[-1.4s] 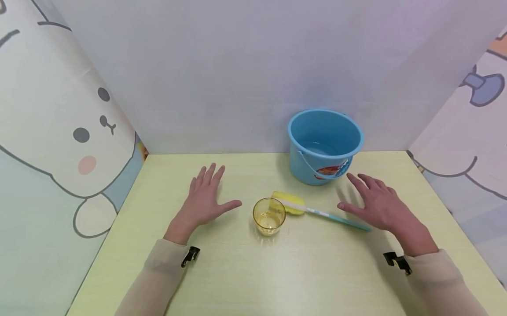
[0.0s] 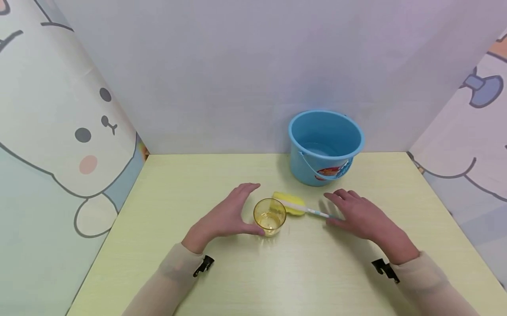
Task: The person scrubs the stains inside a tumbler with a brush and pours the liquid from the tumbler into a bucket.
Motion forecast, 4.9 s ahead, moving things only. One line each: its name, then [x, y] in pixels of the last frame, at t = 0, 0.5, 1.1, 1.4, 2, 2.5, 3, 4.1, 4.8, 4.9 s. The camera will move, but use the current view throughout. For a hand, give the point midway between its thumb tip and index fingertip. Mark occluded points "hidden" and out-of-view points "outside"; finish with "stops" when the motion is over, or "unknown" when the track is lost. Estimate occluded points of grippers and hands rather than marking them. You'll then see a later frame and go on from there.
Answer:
yellow sponge brush with blue handle: [318, 213] [318, 213] [320, 212] [320, 210] [323, 202] [329, 193] [325, 189] [305, 182] [291, 180] [288, 182]
left hand: [262, 210] [269, 216] [270, 221] stops
right hand: [329, 212] [328, 218] [329, 221] [331, 218] [337, 210] [347, 201] [346, 193] [315, 182] [294, 185] [291, 186]

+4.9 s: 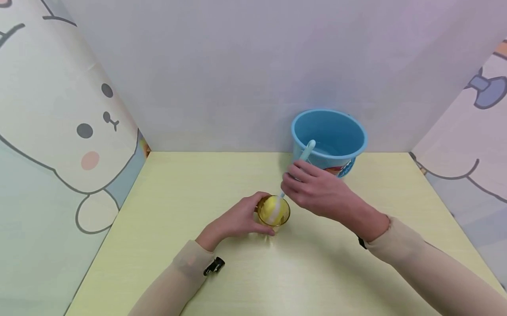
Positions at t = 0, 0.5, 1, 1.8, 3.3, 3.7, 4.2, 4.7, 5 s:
right hand: [294, 185] [294, 186] [299, 185] [296, 185] [298, 190] stops

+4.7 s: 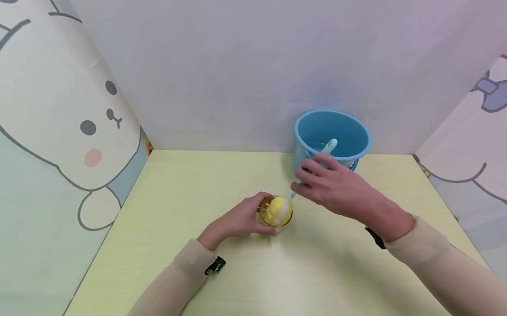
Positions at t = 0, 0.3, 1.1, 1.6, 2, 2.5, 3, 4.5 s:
right hand: [307, 191] [304, 188] [311, 183] [315, 184] [312, 185] [308, 180] [316, 179] [310, 183]

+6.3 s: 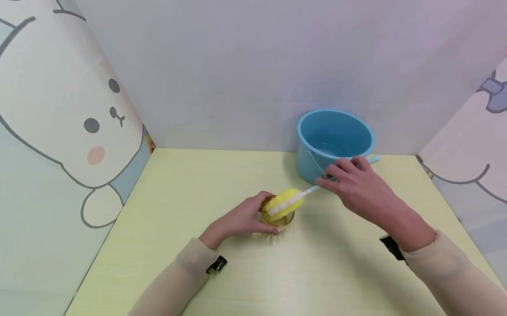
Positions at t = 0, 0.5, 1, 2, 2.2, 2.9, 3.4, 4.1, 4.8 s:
yellow sponge brush with blue handle: [320, 186] [325, 187] [331, 186] [341, 185] [343, 185] [346, 188] [349, 188] [346, 197] [339, 204]
right hand: [329, 186] [336, 187] [342, 186] [354, 187] [356, 187] [359, 194] [364, 195] [359, 204] [350, 211]

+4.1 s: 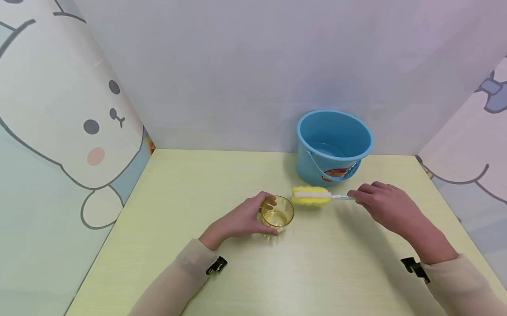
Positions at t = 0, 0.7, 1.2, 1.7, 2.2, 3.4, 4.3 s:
yellow sponge brush with blue handle: [345, 197] [339, 205] [337, 208] stops
right hand: [359, 205] [350, 212] [349, 216] [349, 218] [350, 216] [379, 149] [379, 121]

